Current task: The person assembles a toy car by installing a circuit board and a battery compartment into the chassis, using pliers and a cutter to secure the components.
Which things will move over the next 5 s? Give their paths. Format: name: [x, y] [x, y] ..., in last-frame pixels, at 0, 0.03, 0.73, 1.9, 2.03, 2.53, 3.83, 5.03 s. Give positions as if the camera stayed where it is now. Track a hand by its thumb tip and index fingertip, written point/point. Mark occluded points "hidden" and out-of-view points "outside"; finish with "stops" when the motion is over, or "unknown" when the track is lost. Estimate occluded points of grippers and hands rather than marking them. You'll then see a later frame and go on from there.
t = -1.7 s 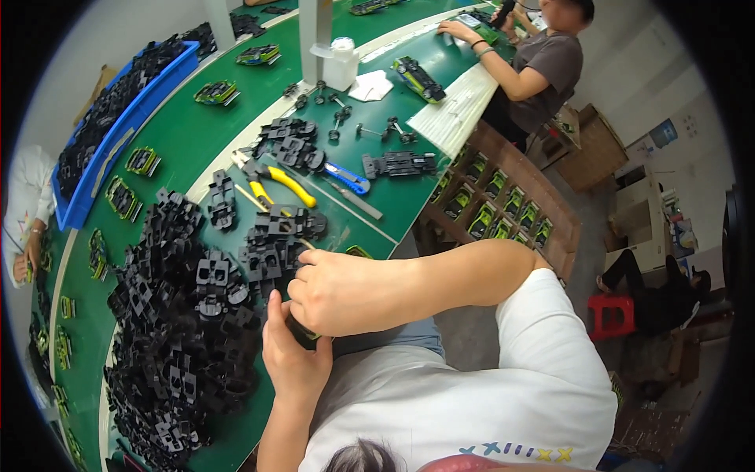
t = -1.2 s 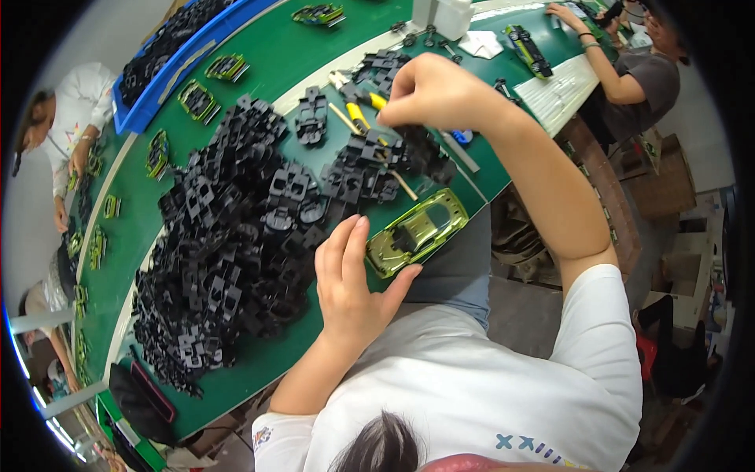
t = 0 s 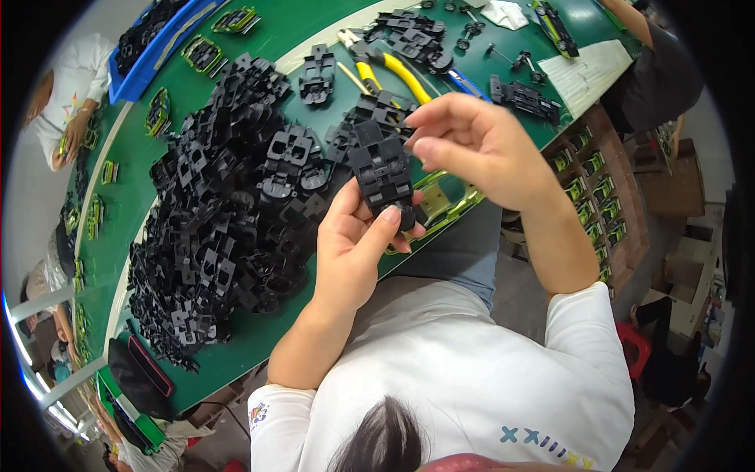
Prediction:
green toy car body shell: [434, 206] [434, 206] [434, 206] [434, 206] [434, 206] [417, 215] [440, 198] [448, 193]
black plastic car interior tray: [383, 172] [387, 176] [429, 31] hidden hidden hidden hidden hidden
black plastic car interior tray: [385, 112] [385, 112] [385, 112] [429, 125] [428, 191] [422, 215] [428, 204] [439, 200]
left hand: [391, 208]/[390, 168] [394, 210]/[392, 169] [380, 227]/[368, 185] [367, 243]/[340, 207] [398, 257]/[367, 201] [403, 246]/[363, 184] [409, 247]/[406, 208] [418, 243]/[413, 205]
right hand: [415, 149]/[407, 127] [412, 161]/[403, 131] [422, 11]/[428, 17] [442, 152]/[425, 88] [446, 205]/[420, 160] [441, 225]/[420, 197] [486, 191]/[497, 146] [471, 199]/[471, 179]

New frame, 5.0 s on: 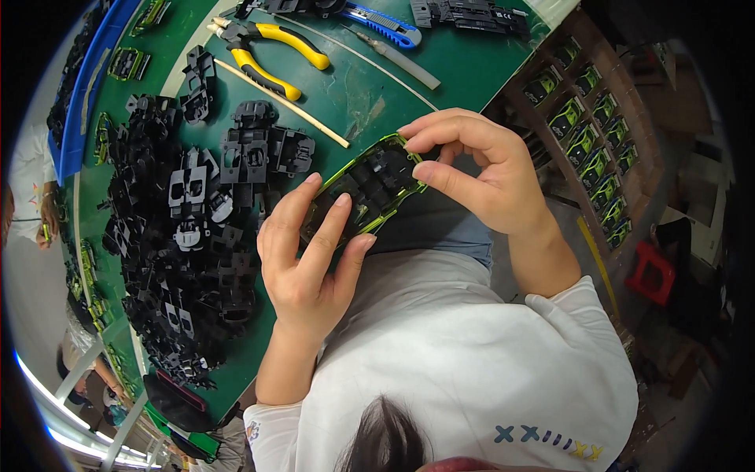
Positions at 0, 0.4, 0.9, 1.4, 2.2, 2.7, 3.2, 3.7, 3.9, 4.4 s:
green toy car body shell: [363, 189] [360, 191] [360, 191] [344, 195] [355, 194] [359, 192] [358, 193] [366, 188] stops
right hand: [417, 172]/[412, 144] [408, 168]/[418, 139] [411, 165]/[421, 142] [404, 164]/[407, 143] [395, 221]/[371, 184] [390, 220]/[363, 187] [389, 232]/[360, 195] [407, 200]/[397, 132] [508, 65]/[526, 25] [465, 65]/[463, 45]

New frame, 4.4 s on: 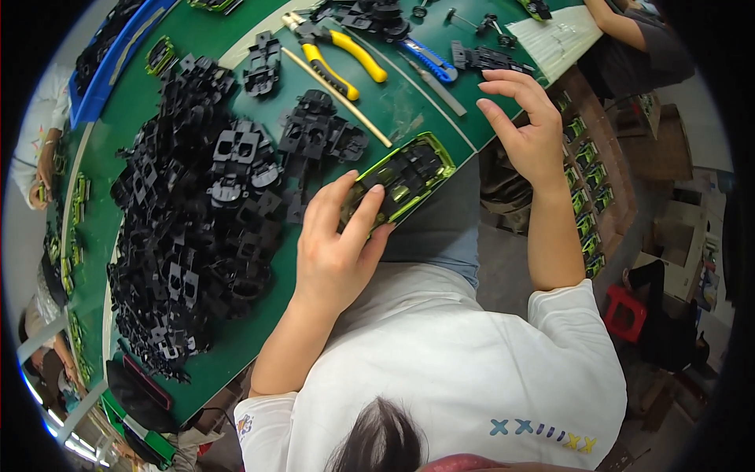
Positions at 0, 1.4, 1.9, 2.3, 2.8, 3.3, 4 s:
green toy car body shell: [398, 184] [389, 177] [371, 171] [375, 171] [375, 171] [368, 172] [367, 174]
black plastic car interior tray: [405, 177] [397, 170] [377, 165] [382, 163] [382, 163] [371, 166] [369, 169]
small black plastic seat piece: hidden hidden hidden hidden [391, 257] [388, 147] [378, 156]
left hand: [374, 224]/[379, 189] [114, 298]/[108, 296] [93, 309]/[90, 310] [155, 351]/[147, 346] [406, 275]/[379, 240] [366, 220]/[318, 174] [367, 215]/[321, 171]
right hand: [484, 101]/[485, 86] [390, 209]/[388, 121] [368, 211]/[374, 126] [388, 230]/[406, 160] [402, 276]/[393, 244] [394, 156]/[393, 140] [383, 159]/[390, 151]

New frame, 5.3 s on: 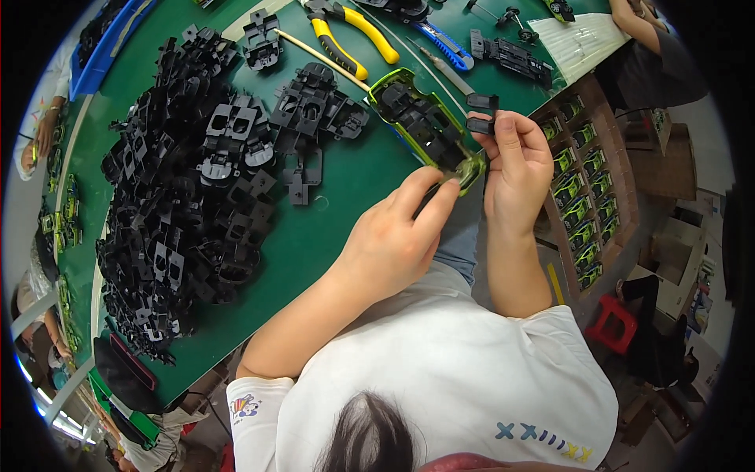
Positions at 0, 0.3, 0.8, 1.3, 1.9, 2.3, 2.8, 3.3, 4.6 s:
green toy car body shell: [426, 127] [438, 130] [439, 135] [414, 162] [384, 181] [385, 180] [386, 180] [390, 172] [395, 177]
black plastic car interior tray: [422, 122] [434, 125] [435, 129] [404, 166] [378, 189] [379, 188] [380, 188] [380, 182] [386, 186]
small black plastic seat piece: [481, 114] [483, 108] [526, 116] [484, 130] [393, 169] [391, 168] [391, 167] [395, 162] hidden
left hand: [433, 220]/[451, 185] [388, 158]/[420, 98] [375, 125]/[426, 78] [396, 195]/[371, 137] [395, 209]/[341, 167] [399, 209]/[348, 165] [399, 207]/[357, 162] [395, 208]/[377, 164] [392, 210]/[357, 166]
right hand: [502, 117]/[492, 113] [496, 116]/[493, 112] [541, 129]/[536, 120] [500, 133]/[502, 125] [405, 171]/[409, 162] [404, 171]/[406, 159] [400, 178]/[401, 162] [416, 174]/[412, 154] [385, 239]/[385, 170]

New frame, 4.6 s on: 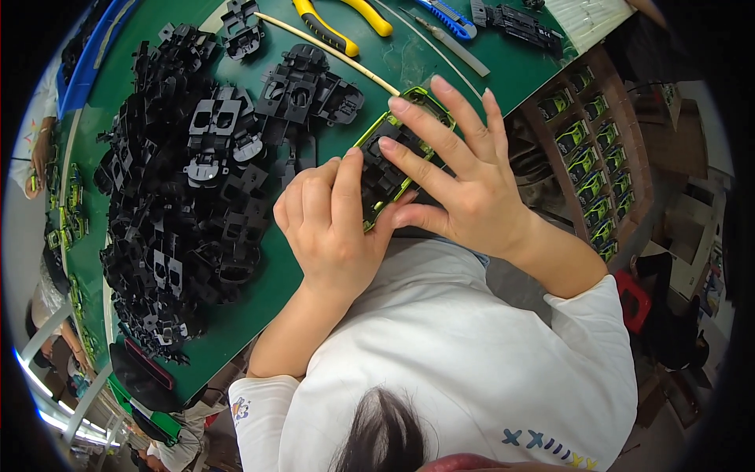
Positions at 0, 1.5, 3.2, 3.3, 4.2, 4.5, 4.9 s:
green toy car body shell: [395, 157] [390, 151] [381, 150] [378, 152] [377, 151] [388, 152] [394, 156]
black plastic car interior tray: [386, 168] [384, 158] [371, 159] [369, 160] [369, 160] [379, 159] [386, 163]
left hand: [396, 192]/[352, 148] [390, 182]/[340, 140] [375, 183]/[329, 137] [375, 183]/[328, 140] [372, 181]/[327, 145] [386, 185]/[339, 145] [388, 191]/[344, 151]

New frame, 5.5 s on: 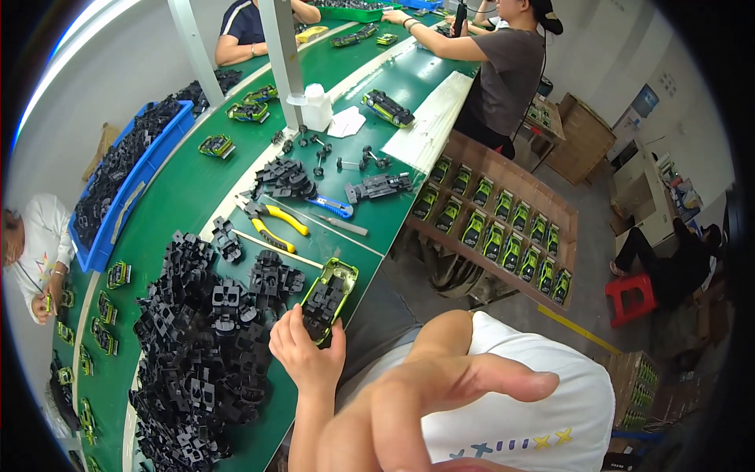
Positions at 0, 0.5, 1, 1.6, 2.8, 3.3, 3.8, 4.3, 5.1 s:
left hand: [332, 321]/[295, 305] [334, 323]/[296, 306] [333, 325]/[296, 306] [328, 317]/[292, 300] [329, 334]/[298, 299] [326, 341]/[315, 307] [326, 342]/[318, 306] [327, 342]/[317, 308] [328, 337]/[303, 301]
right hand: [568, 361]/outside [539, 362]/outside [409, 391]/outside [461, 436]/outside [423, 321]/[389, 318] [366, 328]/[350, 297] [354, 337]/[336, 291] [353, 338]/[336, 294] [391, 194]/[394, 174]

